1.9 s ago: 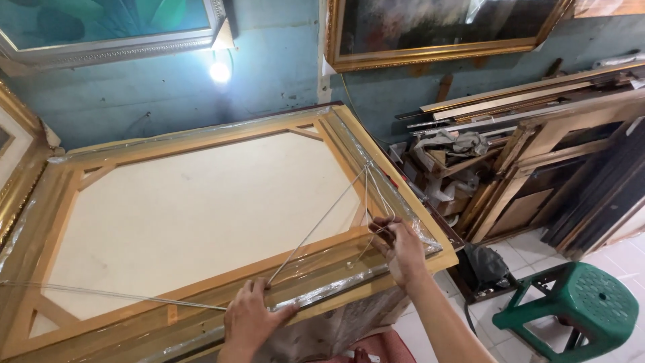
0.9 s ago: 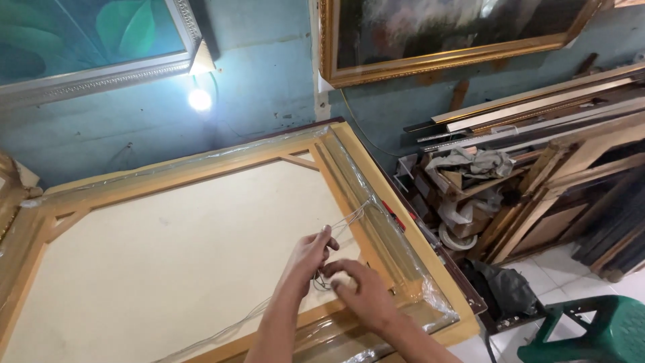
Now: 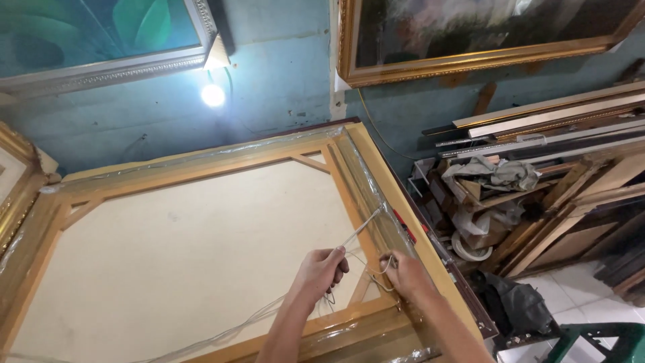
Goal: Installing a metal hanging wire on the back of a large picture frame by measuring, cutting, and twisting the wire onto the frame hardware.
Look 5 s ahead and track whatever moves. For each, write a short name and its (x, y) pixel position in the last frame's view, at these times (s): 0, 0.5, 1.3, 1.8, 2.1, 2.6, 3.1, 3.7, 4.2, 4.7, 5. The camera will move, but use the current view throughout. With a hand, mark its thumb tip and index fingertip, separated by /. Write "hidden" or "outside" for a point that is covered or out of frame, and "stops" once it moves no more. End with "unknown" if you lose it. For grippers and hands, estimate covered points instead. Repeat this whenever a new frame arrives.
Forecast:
long metal hanging wire: (264, 311) (198, 354) outside outside outside outside outside (239, 269) (307, 244) (305, 249) (284, 258)
left hand: (342, 247)/(346, 273) (265, 303)/(265, 296) outside outside/(267, 346) (258, 361)/(267, 346) (264, 311)/(275, 332) (266, 323)/(262, 346) (230, 271)/(224, 268) (299, 231)/(293, 220) (359, 200)/(359, 213) (347, 200)/(339, 209)
right hand: (382, 266)/(381, 262) (324, 313)/(326, 310) outside outside (220, 345)/outside (266, 263)/(277, 248) (273, 330)/(261, 309) (454, 226)/(440, 233) (418, 225)/(419, 216) (429, 193)/(424, 199) (460, 179)/(471, 186)

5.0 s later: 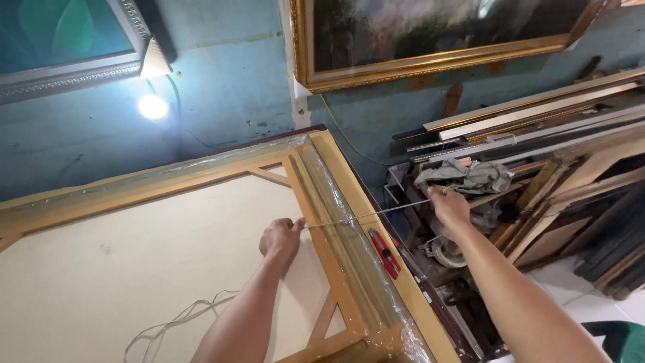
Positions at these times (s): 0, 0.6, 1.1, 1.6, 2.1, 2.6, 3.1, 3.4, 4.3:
long metal hanging wire: (234, 293) (229, 256) (166, 320) outside (160, 356) (145, 355) outside outside (194, 290)
red utility knife: (384, 253) (384, 253) (371, 233) outside outside outside outside outside (388, 252)
left hand: (303, 221)/(297, 232) (310, 205)/(313, 209) (180, 285)/(189, 299) outside outside/(163, 352) (189, 327)/(188, 334) outside (113, 327)/(136, 329) (175, 262)/(187, 272)
right hand: (426, 190)/(439, 197) (371, 243)/(365, 242) (368, 253)/(384, 252) outside outside/(228, 360) outside outside outside/(174, 322) (391, 256)/(398, 249)

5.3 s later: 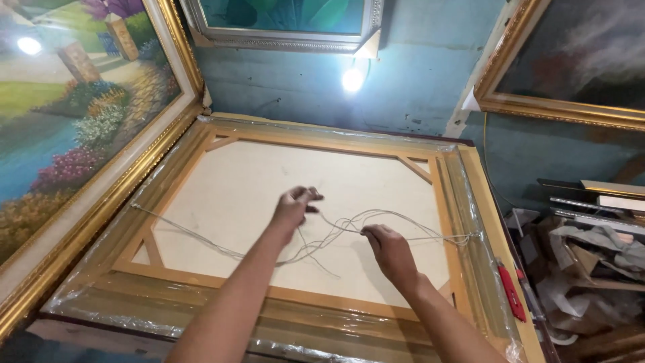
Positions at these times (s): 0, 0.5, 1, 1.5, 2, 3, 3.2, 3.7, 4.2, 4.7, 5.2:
long metal hanging wire: (317, 244) (324, 242) (304, 249) (321, 244) (313, 257) (305, 267) (301, 266) (300, 266) (307, 235) (304, 253) (300, 265)
short piece of wire: (310, 254) (245, 221) stops
left hand: (315, 189)/(317, 195) (319, 247)/(318, 247) (360, 249)/(368, 251) (374, 246)/(389, 224) (375, 262)/(376, 248) (375, 267)/(371, 275) (372, 253)/(374, 254) (370, 245)/(369, 251) (382, 251)/(383, 249) (385, 261)/(387, 254) (393, 258)/(384, 240)
right hand: (367, 233)/(362, 231) (359, 230)/(359, 231) (355, 269)/(356, 267) (373, 273)/(375, 264) (384, 248)/(387, 242) (379, 270)/(379, 256) (384, 264)/(385, 260) (431, 248)/(429, 243) (393, 252)/(392, 243) (393, 262)/(392, 251) (397, 291)/(418, 250)

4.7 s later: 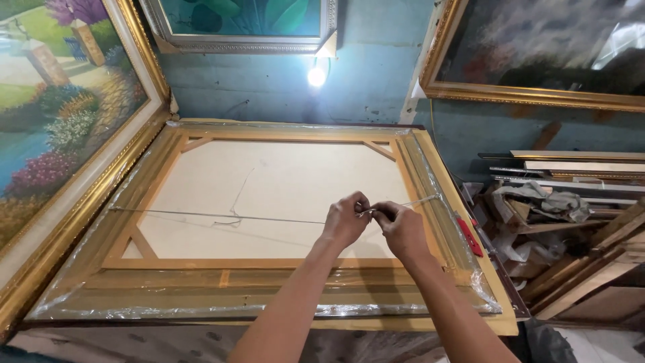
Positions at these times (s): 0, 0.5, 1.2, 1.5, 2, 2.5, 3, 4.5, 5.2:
large dark-framed boat painting: (280, 195) (280, 195) (280, 195) (280, 195) (280, 195) (280, 195) (288, 190) (285, 150) (286, 65)
long metal hanging wire: (297, 221) (297, 227) (299, 223) (297, 240) (279, 305) (285, 301) (270, 284) (152, 164) hidden
left hand: (368, 216)/(369, 210) (375, 210)/(365, 200) (377, 217)/(379, 220) (363, 248)/(354, 248) (307, 327)/(304, 302) (296, 321)/(303, 310) (299, 310)/(306, 296) (251, 212)/(260, 178) outside
right hand: (375, 214)/(372, 207) (383, 226)/(394, 193) (416, 216)/(428, 208) (372, 258)/(380, 243) (376, 281)/(388, 262) (341, 335)/(321, 283) (339, 309)/(314, 281) (342, 207)/(335, 178) outside

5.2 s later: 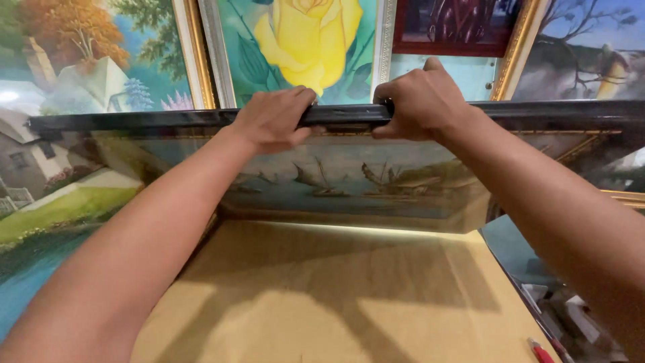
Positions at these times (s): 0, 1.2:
large dark-framed boat painting: (348, 169) (365, 155)
left hand: (316, 132)/(308, 108) (367, 90)/(363, 58)
right hand: (368, 132)/(387, 111) (416, 88)/(419, 65)

